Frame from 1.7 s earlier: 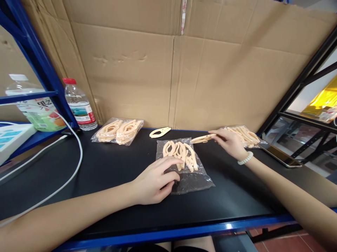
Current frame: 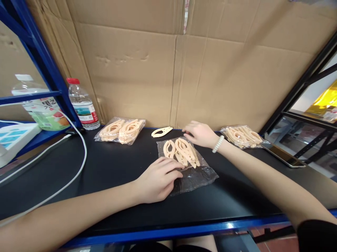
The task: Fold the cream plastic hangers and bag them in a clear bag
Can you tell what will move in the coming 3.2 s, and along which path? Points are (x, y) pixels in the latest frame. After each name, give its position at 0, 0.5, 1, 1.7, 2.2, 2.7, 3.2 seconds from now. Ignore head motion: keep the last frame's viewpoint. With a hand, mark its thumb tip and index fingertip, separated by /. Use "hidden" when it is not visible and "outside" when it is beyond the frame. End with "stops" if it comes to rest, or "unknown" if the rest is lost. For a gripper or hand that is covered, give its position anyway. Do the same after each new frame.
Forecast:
cream folding plastic hanger: (162, 132) (160, 134) (179, 134) (178, 166) hidden hidden hidden
clear plastic bag of folded hangers: (185, 162) (185, 164) (185, 165) (181, 162) (180, 161) (181, 160) (178, 154)
left hand: (173, 178)/(184, 178) (172, 181)/(183, 180) (170, 177)/(183, 173) (169, 170)/(184, 160) (163, 163)/(176, 160) (158, 171)/(164, 174) (155, 158)/(154, 161)
right hand: (186, 134)/(184, 134) (169, 133)/(161, 130) (192, 132)/(187, 131) (180, 187)/(178, 186) (197, 165)/(188, 164) (207, 171)/(203, 175) (201, 156)/(206, 158)

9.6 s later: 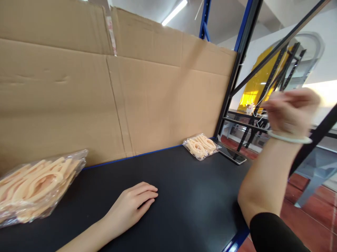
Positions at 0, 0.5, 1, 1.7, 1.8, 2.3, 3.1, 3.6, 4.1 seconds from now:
clear plastic hanger bag: (201, 146) (201, 146) (200, 144) (185, 144) (178, 145) (145, 161) (128, 199) (130, 203) (134, 199)
left hand: (153, 198)/(159, 197) (153, 199)/(156, 201) (152, 199)/(156, 202) (151, 191)/(156, 184) (150, 186)/(151, 171) (141, 176)/(141, 168) (93, 211)/(117, 193) (104, 191)/(101, 200) (109, 192)/(105, 199)
right hand: (264, 95)/(263, 90) (202, 137)/(204, 138) (198, 136)/(199, 137) (186, 137)/(183, 135) (179, 138)/(176, 135) (142, 150)/(143, 145) (144, 192)/(142, 192) (168, 198)/(159, 229) (168, 179)/(161, 191)

